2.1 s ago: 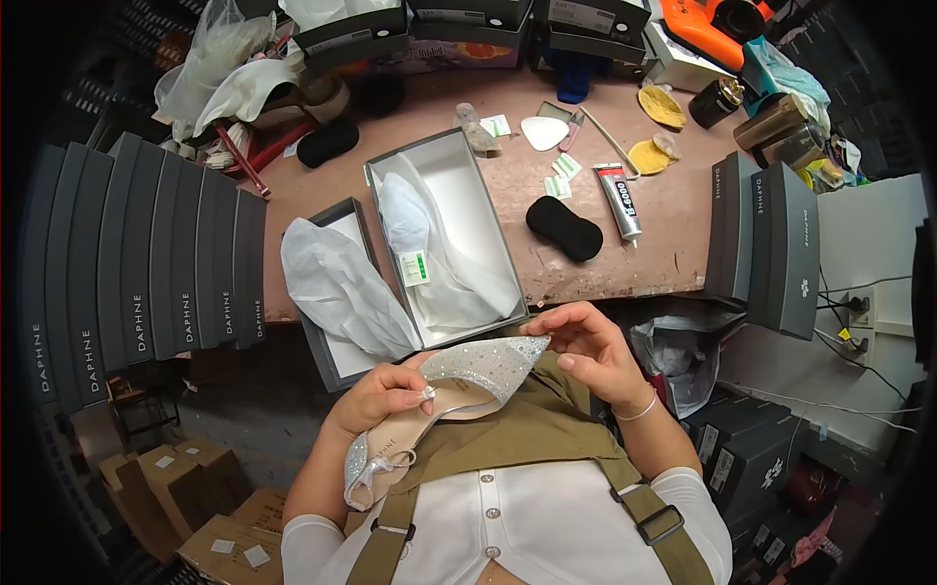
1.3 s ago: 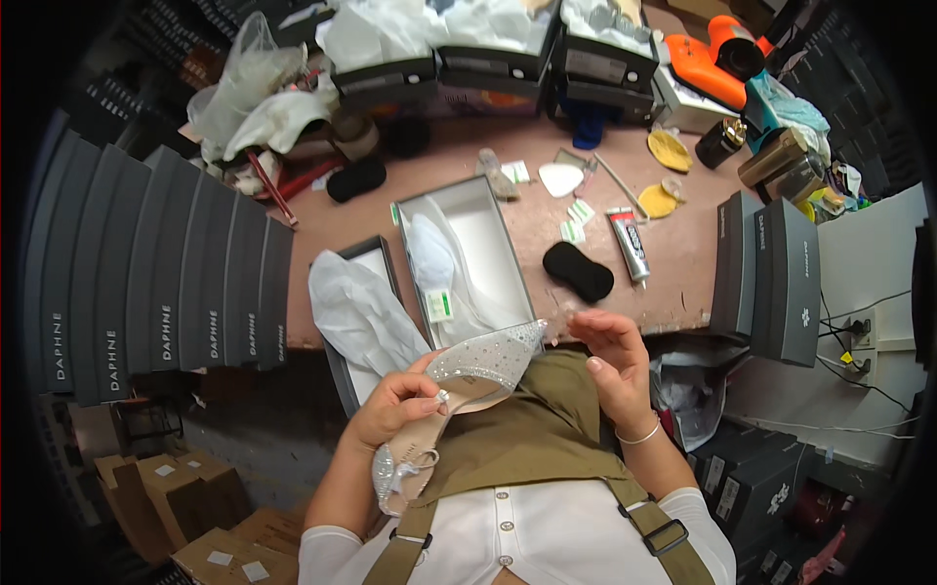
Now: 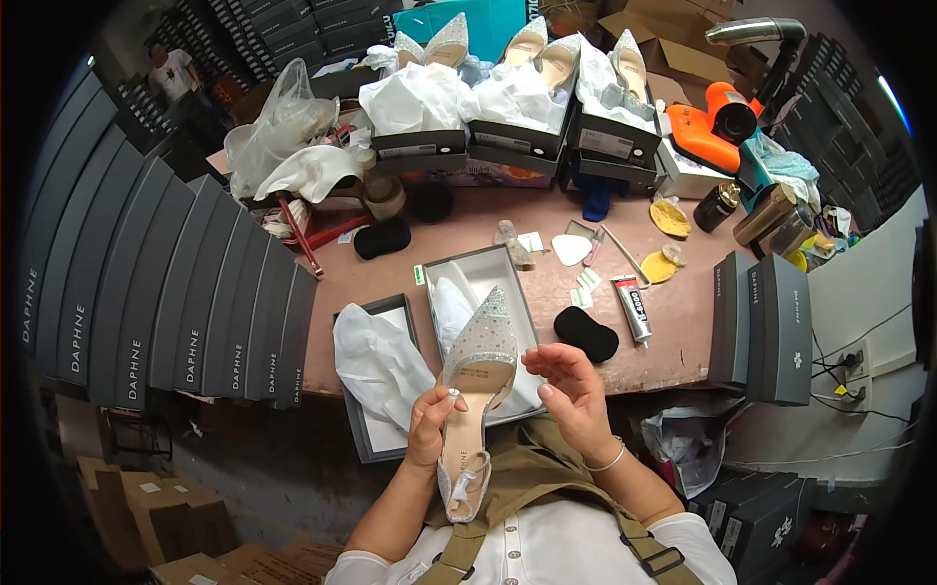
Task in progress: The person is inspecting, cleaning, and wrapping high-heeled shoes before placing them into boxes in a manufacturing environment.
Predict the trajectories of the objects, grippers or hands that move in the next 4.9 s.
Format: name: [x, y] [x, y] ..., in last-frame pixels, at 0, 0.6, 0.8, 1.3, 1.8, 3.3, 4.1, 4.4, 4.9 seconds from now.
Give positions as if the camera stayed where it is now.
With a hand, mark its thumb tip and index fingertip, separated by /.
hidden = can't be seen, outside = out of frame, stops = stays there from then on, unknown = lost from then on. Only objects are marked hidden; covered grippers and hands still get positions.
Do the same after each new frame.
silver rhinestone high-heeled shoe: [468, 392] [481, 399] [481, 399] [482, 401] [474, 410] [486, 405] stops
small white cleaning wad: [454, 395] [477, 402] [481, 406] [471, 404] [455, 406] [478, 412] [473, 408] [480, 409] [483, 411]
left hand: [448, 399]/[460, 407] [473, 414]/[484, 414] [477, 418]/[486, 417] [462, 412]/[475, 419] [443, 408]/[454, 420] [472, 422]/[483, 424] [467, 415]/[477, 422] [475, 418]/[487, 421] [478, 420]/[490, 424]
right hand: [539, 391]/[541, 348] [546, 389]/[549, 346] [545, 389]/[548, 348] [540, 397]/[545, 353] [535, 423]/[540, 374] unknown

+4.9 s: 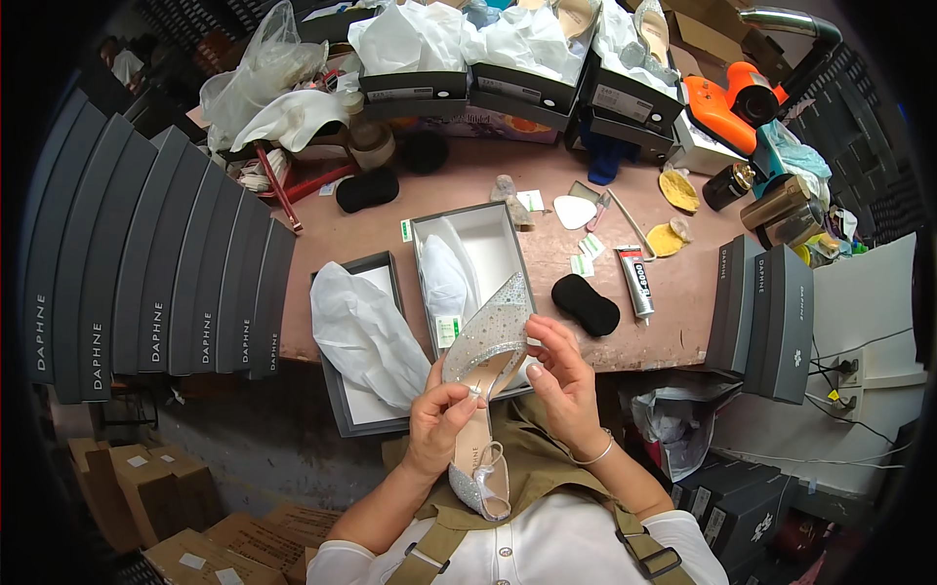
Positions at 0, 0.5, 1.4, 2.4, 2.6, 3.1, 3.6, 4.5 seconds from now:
glue tube: [635, 282] [635, 282] [635, 282] [632, 280] [639, 287] [652, 351] [603, 363] [620, 341]
small white cleaning wad: [474, 392] [478, 392] [477, 390] [481, 398] [484, 402] [487, 405] stops
left hand: [470, 402]/[482, 405] [472, 403]/[485, 407] [469, 401]/[482, 407] [470, 409]/[479, 411] [473, 418]/[482, 417] [481, 419]/[489, 418] stops
right hand: [530, 370]/[530, 326] [524, 371]/[529, 329] [516, 374]/[530, 327] [630, 293]/[642, 288] [636, 295]/[640, 297] [633, 374]/[634, 320] [573, 381]/[596, 341] [610, 357]/[609, 320]

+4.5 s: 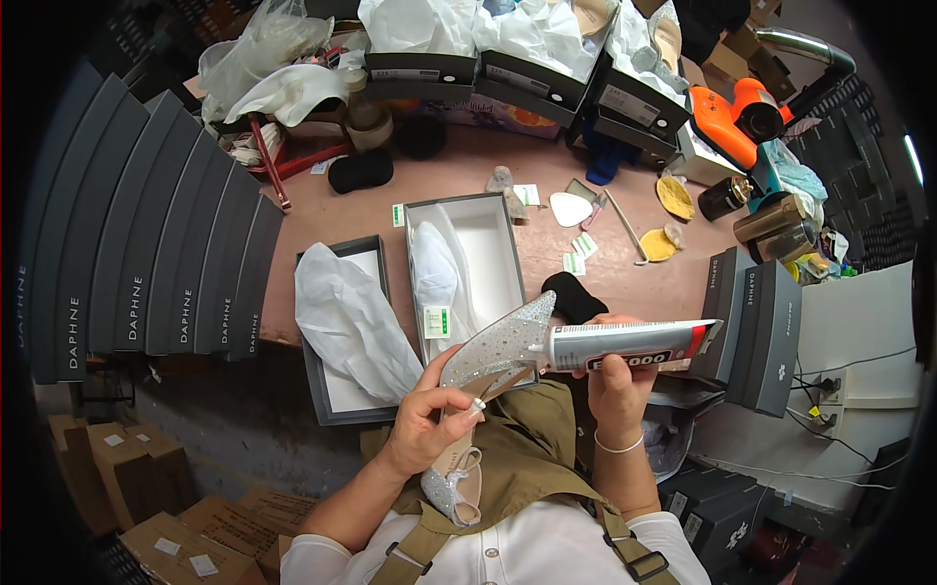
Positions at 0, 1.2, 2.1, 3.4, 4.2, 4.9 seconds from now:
silver rhinestone high-heeled shoe: [477, 386] [472, 382] [469, 331] [467, 334] [472, 337] [458, 362]
glue tube: [627, 345] [653, 311] hidden [640, 318] stops
small white cleaning wad: [477, 405] [455, 386] [454, 338] [451, 342] [452, 355] [452, 366]
left hand: [472, 419]/[480, 412] [452, 394]/[459, 405] [447, 343]/[460, 354] [444, 348]/[457, 357] [471, 332]/[483, 338] [446, 372]/[459, 380]
right hand: [606, 359]/[605, 322] [651, 314]/[640, 316] [610, 168]/[614, 176] [530, 205]/[524, 197] [553, 204]/[545, 187] [553, 280]/[534, 260]

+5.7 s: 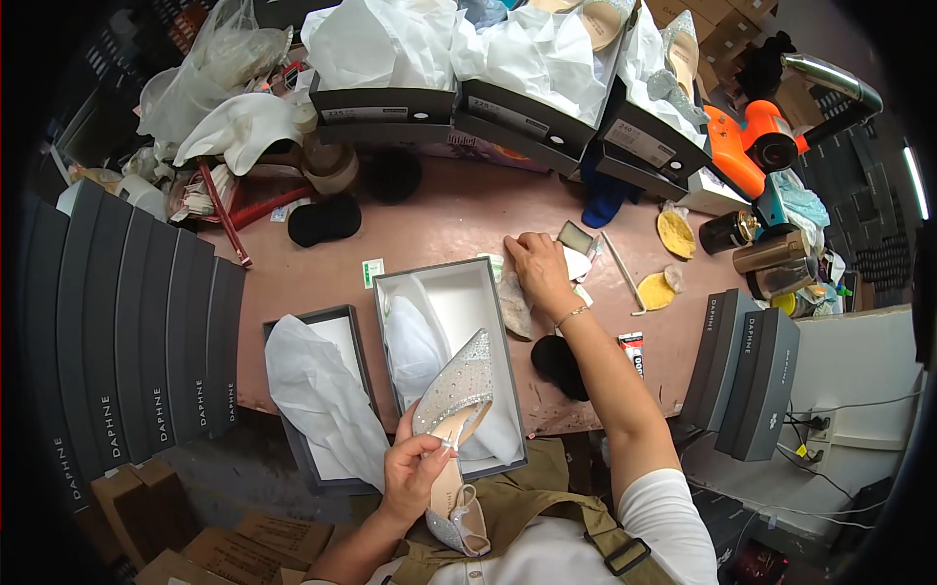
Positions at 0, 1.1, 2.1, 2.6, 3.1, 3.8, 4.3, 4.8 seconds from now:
silver rhinestone high-heeled shoe: [452, 431] [447, 460] [452, 465] [452, 466] [436, 454] [415, 482] [409, 480] [346, 439]
small white cleaning wad: [447, 443] [449, 478] [461, 480] [458, 481] [421, 463] [384, 480] [383, 473] [320, 441]
left hand: [444, 451]/[453, 454] [448, 488]/[453, 486] [461, 497]/[462, 487] [454, 494]/[462, 488] [410, 472]/[425, 475] [371, 480]/[390, 498] [360, 471]/[379, 490] [312, 443]/[333, 455]
right hand: [518, 257]/[510, 240] [501, 451]/[494, 422] [489, 442]/[474, 425] [495, 444]/[476, 426] [510, 454]/[521, 399] [466, 503]/[474, 437] [457, 515]/[461, 453] [472, 457]/[466, 429]

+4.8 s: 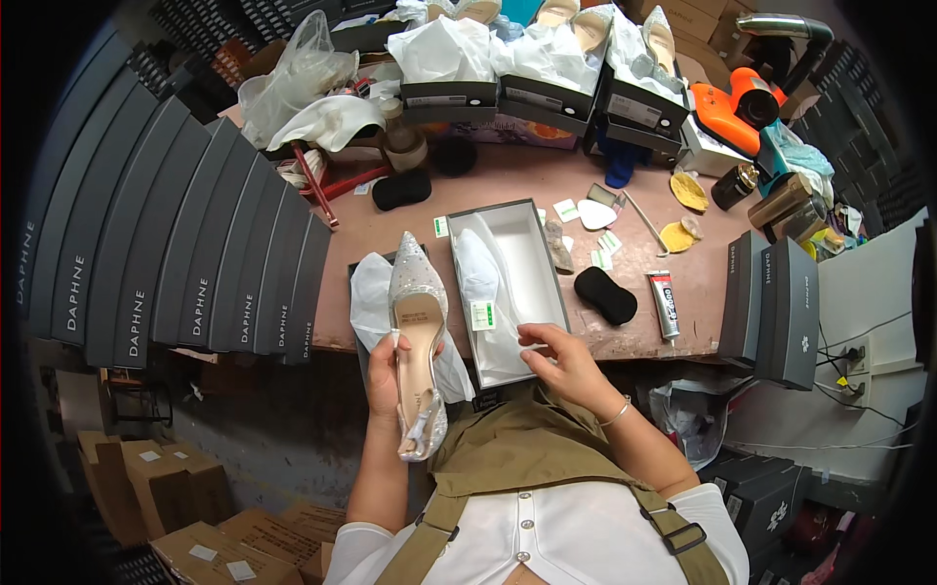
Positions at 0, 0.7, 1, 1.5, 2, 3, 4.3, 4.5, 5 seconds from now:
silver rhinestone high-heeled shoe: [417, 339] [437, 337] [451, 328] [491, 241] [498, 248] [497, 235] [523, 231] stops
silver rhinestone high-heeled shoe: hidden hidden hidden hidden hidden hidden hidden [552, 412] [585, 307]
white fabric shoe bag: [488, 300] [497, 296] [553, 307] [598, 300] [688, 349] [651, 327] [454, 376] [376, 321] [545, 386]
small white cleaning wad: [395, 335] [440, 346] [457, 336] [497, 236] [617, 272] hidden [630, 269] stops
left hand: [388, 336]/[405, 348] [434, 359]/[443, 356] [455, 348]/[452, 341] [497, 240]/[491, 239] [621, 278]/[612, 273] [497, 252]/[477, 227] [334, 355]/[345, 323] [248, 308]/[253, 281] [510, 318]/[530, 287]
right hand: [525, 355]/[520, 331] [510, 317]/[503, 304] [564, 317]/[549, 299] [611, 338]/[600, 305] [690, 370]/[682, 352] [653, 368]/[648, 348] [573, 388]/[544, 368] [608, 410]/[596, 418] [611, 396]/[629, 397]

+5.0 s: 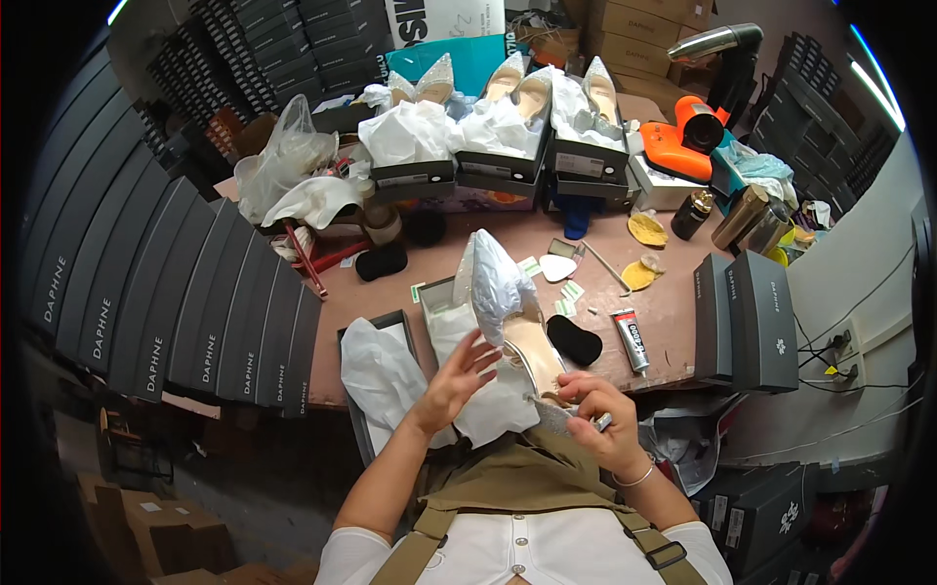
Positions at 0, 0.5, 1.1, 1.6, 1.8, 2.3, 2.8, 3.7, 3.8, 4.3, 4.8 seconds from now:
silver rhinestone high-heeled shoe: [530, 348] [478, 419] [452, 423] [461, 426] [449, 430] [426, 417] [427, 372] [421, 420] [433, 439] [435, 459] [425, 460]
bluish-white tissue paper: [499, 285] [407, 366] [402, 362] [397, 371] [451, 318] hidden hidden [447, 361] stops
left hand: [468, 364]/[489, 337] [428, 395]/[468, 373] [403, 379]/[448, 374] [442, 389]/[489, 394] [416, 393]/[477, 407] [381, 388]/[451, 395] [389, 376]/[442, 360] [409, 402]/[445, 413] [429, 429]/[457, 450] [439, 464]/[462, 480] [435, 467]/[451, 464]
right hand: [563, 423]/[582, 423] [448, 386]/[450, 373] [475, 377]/[471, 382] [470, 345]/[462, 333] [519, 281]/[513, 277] [474, 384]/[476, 381] [427, 418]/[425, 382] [455, 410]/[447, 403] [471, 399]/[465, 359] [472, 437]/[458, 384] [476, 438]/[456, 406]

